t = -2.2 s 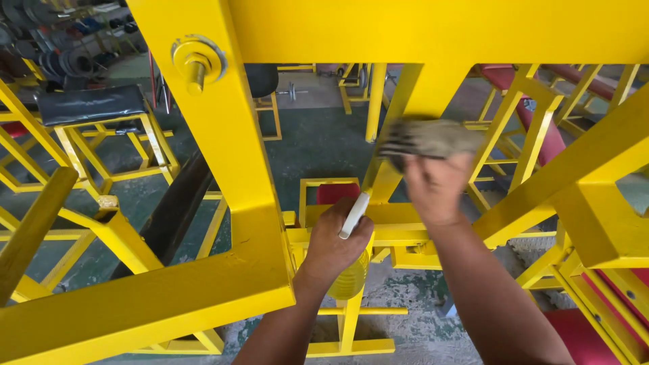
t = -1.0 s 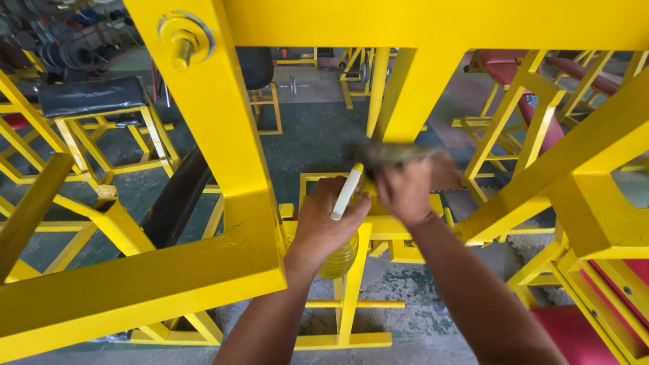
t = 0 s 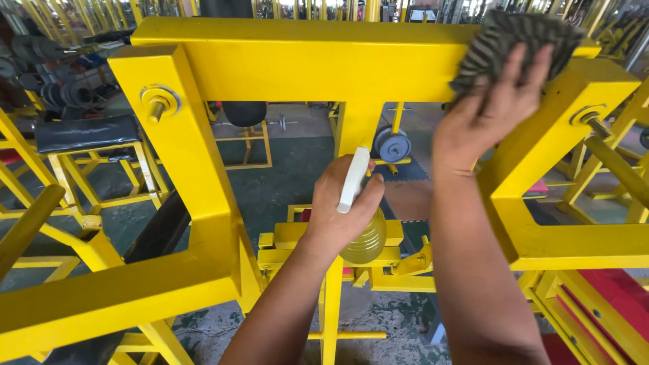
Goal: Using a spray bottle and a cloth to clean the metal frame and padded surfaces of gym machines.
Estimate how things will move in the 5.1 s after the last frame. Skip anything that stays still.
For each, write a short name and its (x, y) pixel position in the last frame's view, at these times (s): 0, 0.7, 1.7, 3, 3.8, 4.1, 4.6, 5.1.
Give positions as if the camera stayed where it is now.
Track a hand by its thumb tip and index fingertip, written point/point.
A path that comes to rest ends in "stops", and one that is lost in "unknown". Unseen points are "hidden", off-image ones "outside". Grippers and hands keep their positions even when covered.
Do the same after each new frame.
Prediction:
yellow spray bottle with white trigger head: (360, 221) (410, 185) (296, 175) (299, 205) (179, 210) (169, 204) (169, 217) (184, 225)
dark striped cleaning cloth: (515, 51) (446, 78) (284, 64) (495, 49) (251, 65) (215, 87) (218, 97) (285, 152)
left hand: (375, 181)/(368, 170) (439, 136)/(425, 135) (317, 103)/(308, 104) (329, 141)/(324, 136) (191, 144)/(166, 135) (189, 135)/(181, 121) (195, 153)/(198, 139) (214, 156)/(216, 139)
right hand: (472, 84)/(493, 50) (447, 83)/(447, 66) (301, 94)/(282, 58) (438, 84)/(474, 48) (271, 79)/(245, 64) (220, 74)/(201, 72) (258, 113)/(229, 93) (285, 159)/(285, 147)

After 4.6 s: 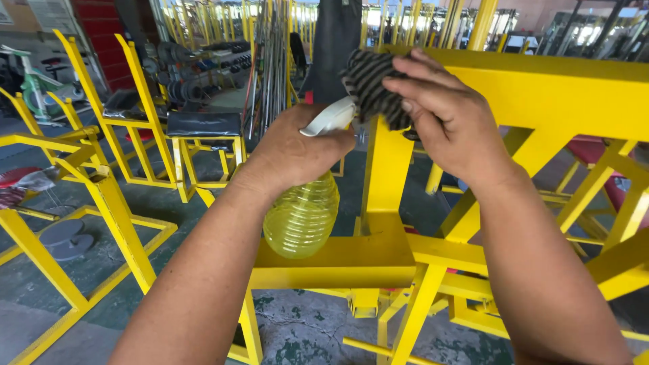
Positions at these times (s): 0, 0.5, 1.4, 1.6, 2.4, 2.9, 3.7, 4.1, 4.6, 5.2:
yellow spray bottle with white trigger head: (304, 191) (320, 200) (293, 225) (293, 227) (279, 327) (288, 348) (276, 355) outside outside outside
dark striped cleaning cloth: (380, 87) (411, 153) (354, 129) (340, 100) (328, 214) (314, 210) (306, 303) (301, 306) (312, 297) (299, 331)
left hand: (347, 135)/(342, 125) (370, 138)/(364, 126) (332, 175)/(322, 166) (337, 159)/(313, 151) (318, 267)/(319, 264) (305, 298)/(298, 288) (290, 320)/(289, 302) (276, 334)/(279, 310) (280, 335)/(287, 317) (250, 355)/(259, 326)
right hand: (412, 107)/(394, 84) (407, 159)/(414, 147) (358, 144)/(352, 124) (335, 131)/(331, 103) (317, 233)/(313, 217) (310, 239)/(311, 216) (305, 315)/(301, 292) (295, 319)/(290, 305) (306, 312)/(303, 303) (292, 322)/(288, 311)

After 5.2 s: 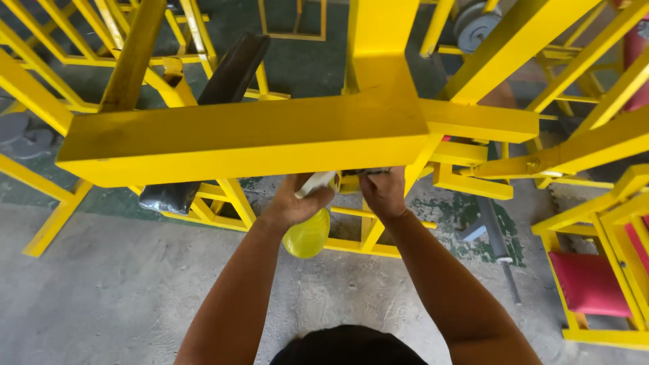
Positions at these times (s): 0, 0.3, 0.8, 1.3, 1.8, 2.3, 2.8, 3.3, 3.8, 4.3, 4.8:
yellow spray bottle with white trigger head: (308, 221) (299, 227) (285, 225) (285, 226) (291, 210) (268, 203) (249, 205) (254, 194) (268, 204) (193, 180) (181, 183)
dark striped cleaning cloth: (373, 172) (370, 172) (363, 170) (357, 169) hidden hidden hidden hidden (505, 134) (271, 45) (344, 77)
left hand: (331, 191)/(335, 167) (327, 192)/(326, 173) (313, 194)/(317, 179) (309, 201)/(313, 189) (313, 184)/(319, 169) (316, 167)/(326, 147) (301, 169)/(313, 147) (292, 172)/(305, 150) (298, 179)/(307, 162) (200, 128)/(202, 113) (173, 134)/(187, 113)
right hand: (364, 165)/(362, 154) (372, 160)/(375, 148) (351, 151)/(353, 142) (350, 159)/(352, 146) (353, 166)/(353, 155) (361, 187)/(369, 173) (361, 142)/(371, 121) (334, 174)/(341, 159) (479, 159)/(505, 131) (235, 94)/(226, 43) (345, 116)/(331, 65)

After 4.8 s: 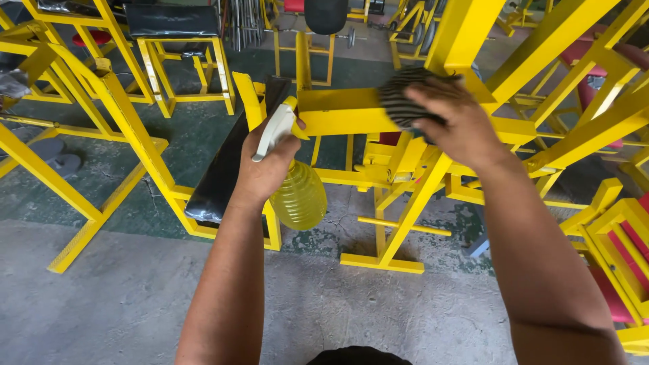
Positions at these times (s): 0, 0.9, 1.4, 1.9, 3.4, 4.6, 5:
yellow spray bottle with white trigger head: (293, 180) (288, 195) (313, 216) (360, 208) (376, 200) (362, 187) (393, 179)
dark striped cleaning cloth: (414, 97) (339, 105) (366, 119) (406, 124) (410, 92) (519, 110) (472, 124)
left hand: (294, 141)/(301, 127) (300, 162)/(307, 140) (331, 189)/(341, 170) (384, 178)/(385, 155) (384, 170)/(390, 149) (379, 159)/(387, 143) (409, 158)/(420, 142)
right hand: (412, 126)/(405, 90) (331, 148)/(327, 125) (371, 147)/(371, 117) (420, 122)/(415, 112) (412, 117)/(409, 93) (511, 134)/(509, 113) (481, 144)/(481, 124)

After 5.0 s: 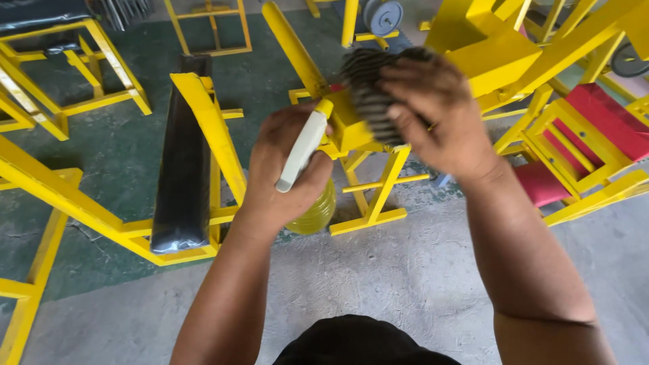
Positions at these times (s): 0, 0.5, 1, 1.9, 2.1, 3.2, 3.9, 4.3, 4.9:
yellow spray bottle with white trigger head: (308, 189) (293, 161) (279, 111) (281, 106) (284, 116) (272, 161) (310, 179) (390, 197) (518, 147)
dark striped cleaning cloth: (380, 89) (447, 46) (370, 72) (310, 16) (360, 62) (406, 57) (393, 34) (501, 17) outside
left hand: (320, 156)/(325, 133) (308, 137)/(322, 114) (306, 85)/(322, 68) (293, 81)/(303, 59) (301, 89)/(313, 76) (309, 137)/(309, 131) (339, 150)/(350, 135) (424, 175)/(429, 165) (560, 120)/(562, 108)
right hand: (397, 111)/(390, 87) (468, 59)/(463, 45) (374, 118)/(366, 105) (324, 58)/(318, 41) (370, 96)/(359, 82) (430, 75)/(415, 55) (406, 54)/(403, 32) (529, 19)/(514, 18) outside

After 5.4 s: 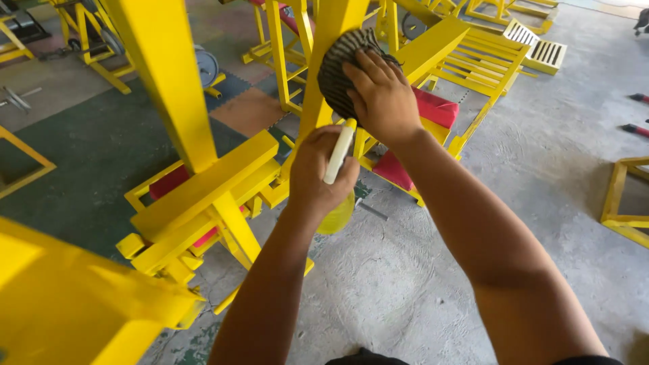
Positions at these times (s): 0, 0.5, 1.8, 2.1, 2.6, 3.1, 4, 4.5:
yellow spray bottle with white trigger head: (336, 195) (381, 189) (403, 160) (407, 177) (417, 190) (411, 175) (398, 166) (400, 166)
dark striped cleaning cloth: (350, 71) (378, 84) (470, 137) (436, 155) (419, 172) (431, 176) (411, 180) (413, 179)
left hand: (349, 155)/(347, 140) (394, 147)/(390, 138) (416, 142)/(415, 138) (414, 162)/(412, 156) (417, 178)/(412, 174) (416, 168)/(413, 166) (414, 167)/(412, 165) (410, 167)/(410, 165)
right hand: (355, 90)/(353, 63) (391, 110)/(383, 89) (484, 129)/(468, 119) (441, 152)/(437, 150) (423, 179)/(418, 175) (434, 179)/(432, 174) (416, 182)/(411, 180) (409, 183)/(405, 181)

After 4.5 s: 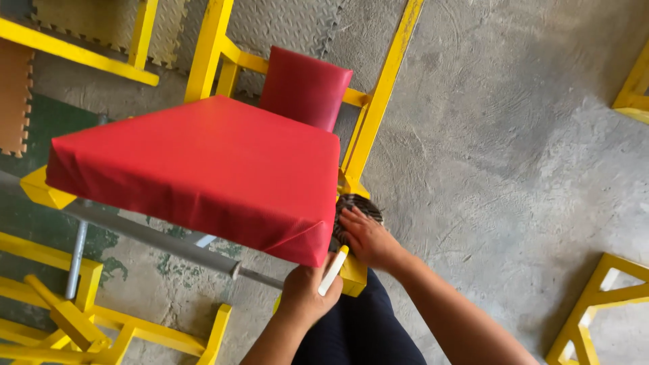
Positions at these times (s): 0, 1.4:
yellow spray bottle with white trigger head: (312, 286) (284, 335)
dark striped cleaning cloth: (355, 213) (320, 253)
left hand: (336, 277)/(336, 263) (298, 307)/(291, 286)
right hand: (347, 235)/(340, 218) (334, 270)/(316, 265)

